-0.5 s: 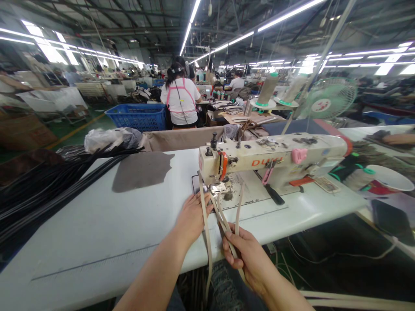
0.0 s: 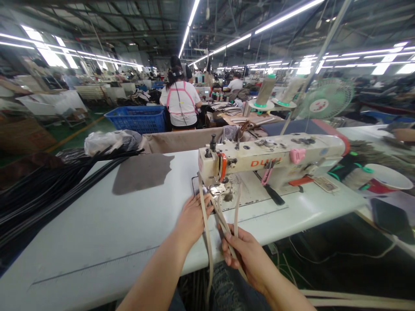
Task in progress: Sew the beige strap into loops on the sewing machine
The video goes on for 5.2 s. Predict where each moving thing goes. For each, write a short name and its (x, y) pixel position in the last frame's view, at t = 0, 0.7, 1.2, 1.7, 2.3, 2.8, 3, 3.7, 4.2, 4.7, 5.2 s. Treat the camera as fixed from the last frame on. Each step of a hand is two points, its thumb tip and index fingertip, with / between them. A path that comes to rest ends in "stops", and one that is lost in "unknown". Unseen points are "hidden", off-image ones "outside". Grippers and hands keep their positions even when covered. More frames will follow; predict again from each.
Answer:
small bunch of beige straps: (229, 235) (233, 247) (234, 249) (234, 248) (234, 249) (234, 252) (233, 254) (232, 255) (235, 253) stops
right hand: (223, 230)/(220, 229) (230, 252)/(224, 251) (231, 256)/(226, 256) (231, 254)/(227, 256) (232, 256)/(228, 259) (232, 257)/(226, 257) (230, 260)/(225, 260) (230, 264)/(227, 262) (232, 258)/(228, 259) stops

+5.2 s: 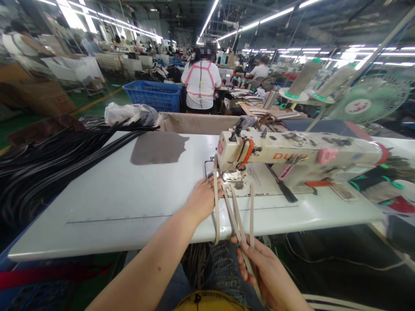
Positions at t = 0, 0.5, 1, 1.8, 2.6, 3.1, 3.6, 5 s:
small bunch of beige straps: (241, 234) (241, 235) (241, 235) (240, 235) (240, 234) (241, 233) (242, 230) (237, 218)
right hand: (240, 239)/(235, 241) (240, 239)/(235, 241) (239, 240)/(234, 241) (239, 240)/(233, 240) (239, 237)/(233, 240) (241, 236)/(235, 236) (242, 232)/(237, 225) (235, 214)/(231, 212)

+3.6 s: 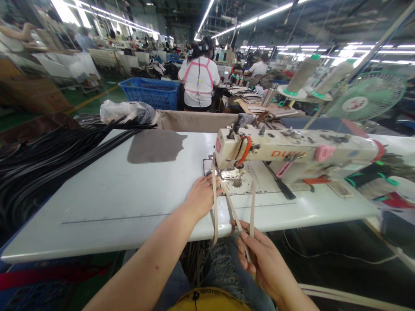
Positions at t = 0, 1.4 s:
small bunch of beige straps: (240, 227) (235, 215)
right hand: (240, 230)/(235, 222) (234, 211)/(229, 210)

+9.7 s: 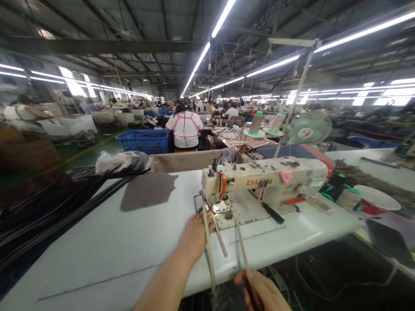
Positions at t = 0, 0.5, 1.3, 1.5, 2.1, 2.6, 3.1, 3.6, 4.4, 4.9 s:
small bunch of beige straps: (245, 259) (237, 259) (230, 258) (228, 257) (226, 250) (229, 259) (230, 263) (230, 263) (233, 265) (225, 260)
right hand: (245, 267)/(235, 281) (238, 271)/(232, 264) (231, 264)/(225, 260) (229, 260)/(224, 256) (226, 252)/(222, 252) (230, 265)/(227, 272) (233, 271)/(229, 279) (234, 272)/(230, 279) outside/(281, 305) outside

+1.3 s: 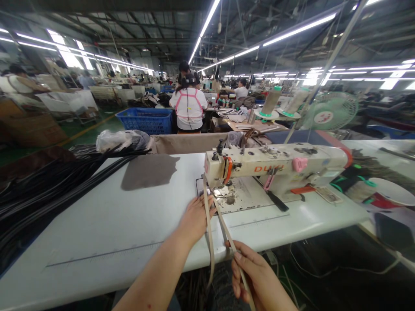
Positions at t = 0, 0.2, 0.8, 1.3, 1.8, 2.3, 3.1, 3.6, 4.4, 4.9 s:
small bunch of beige straps: (231, 242) (229, 240) (228, 234) (230, 243) (231, 246) (231, 246) (233, 245) (225, 240) (223, 238) (225, 241)
right hand: (232, 248)/(226, 242) (230, 245)/(224, 239) (228, 237)/(223, 235) (231, 249)/(228, 254) (234, 255)/(229, 260) (234, 256)/(230, 260) (279, 292)/(274, 280) (358, 308)/(363, 300) outside outside

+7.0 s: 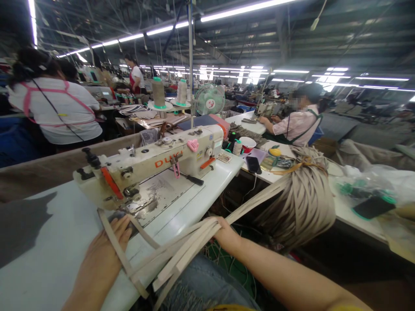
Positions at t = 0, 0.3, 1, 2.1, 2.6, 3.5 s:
small bunch of beige straps: (154, 244) (152, 244) (154, 252) (146, 232) hidden hidden
large bunch of beige straps: (209, 228) (175, 266) (186, 272) (192, 245) (194, 240) (178, 241)
right hand: (202, 223)/(206, 238) (172, 282)/(162, 306) (177, 299)/outside (186, 255)/(181, 265) (184, 250)/(182, 247) (163, 258)/(164, 255)

